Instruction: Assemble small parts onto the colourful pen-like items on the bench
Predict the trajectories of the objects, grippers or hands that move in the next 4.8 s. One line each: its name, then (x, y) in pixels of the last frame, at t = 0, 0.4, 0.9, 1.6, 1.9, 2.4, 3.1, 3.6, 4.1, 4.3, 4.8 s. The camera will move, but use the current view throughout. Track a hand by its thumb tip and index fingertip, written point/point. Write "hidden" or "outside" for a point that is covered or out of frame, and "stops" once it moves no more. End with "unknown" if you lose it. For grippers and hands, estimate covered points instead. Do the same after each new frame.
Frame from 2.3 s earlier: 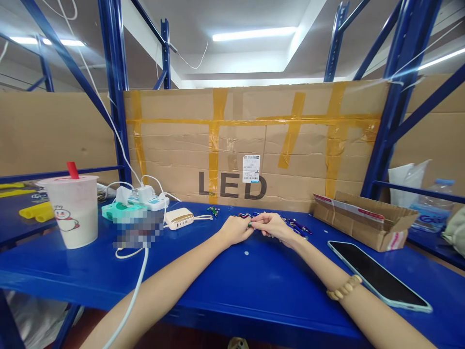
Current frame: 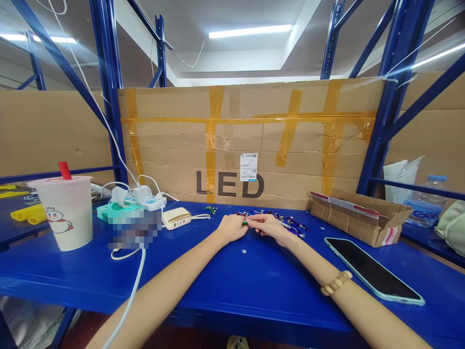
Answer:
right hand: (246, 221)/(244, 220) (246, 222)/(243, 220) (245, 223)/(244, 221) (247, 226)/(246, 225) (246, 228)/(246, 225) (245, 223)/(243, 222) (247, 221)/(248, 224) (247, 222)/(251, 229) stops

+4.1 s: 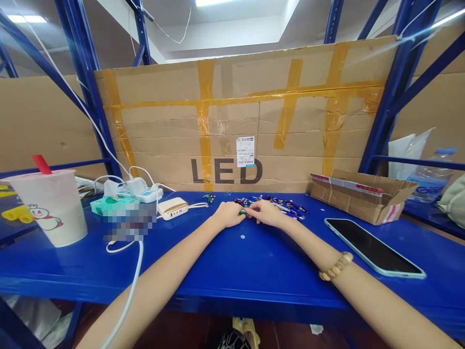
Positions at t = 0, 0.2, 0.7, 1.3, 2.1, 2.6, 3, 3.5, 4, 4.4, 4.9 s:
right hand: (244, 210)/(250, 219) (244, 210)/(250, 219) (243, 210)/(251, 218) (244, 207)/(248, 215) (243, 214)/(242, 212) (243, 214)/(243, 212) (242, 214)/(241, 213) (242, 215)/(242, 213) (243, 215)/(243, 213) (243, 217)/(244, 211) (242, 207)/(246, 211)

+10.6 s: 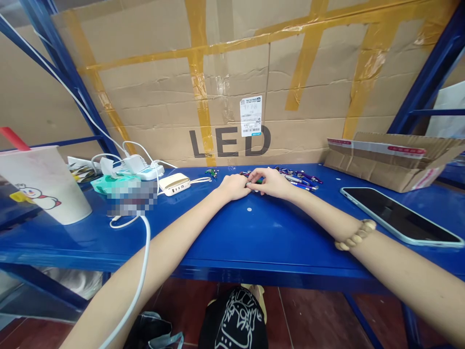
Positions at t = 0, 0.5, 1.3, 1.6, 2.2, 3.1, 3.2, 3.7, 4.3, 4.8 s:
left hand: (250, 187)/(245, 188) (249, 187)/(245, 188) (248, 187)/(243, 187) (251, 186)/(246, 187) (252, 184)/(247, 187) (245, 174)/(240, 182) (245, 174)/(238, 182) (245, 175)/(239, 183) (248, 183)/(247, 190) (249, 185)/(248, 190)
right hand: (248, 186)/(249, 182) (249, 186)/(249, 182) (251, 187)/(249, 181) (250, 187)/(250, 182) (248, 182)/(251, 180) (254, 179)/(254, 177) (251, 183)/(253, 180) (251, 190)/(252, 188) (250, 175)/(248, 174) (248, 178)/(249, 175)

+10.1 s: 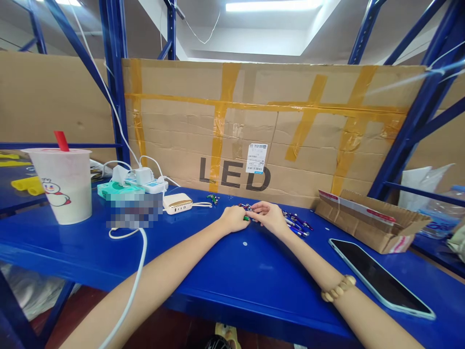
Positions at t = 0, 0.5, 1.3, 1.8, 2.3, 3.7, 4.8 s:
right hand: (246, 213)/(251, 210) (246, 213)/(251, 212) (245, 215)/(248, 216) (245, 216)/(248, 219) (244, 213)/(247, 213) (244, 215)/(247, 217) (249, 209)/(250, 206)

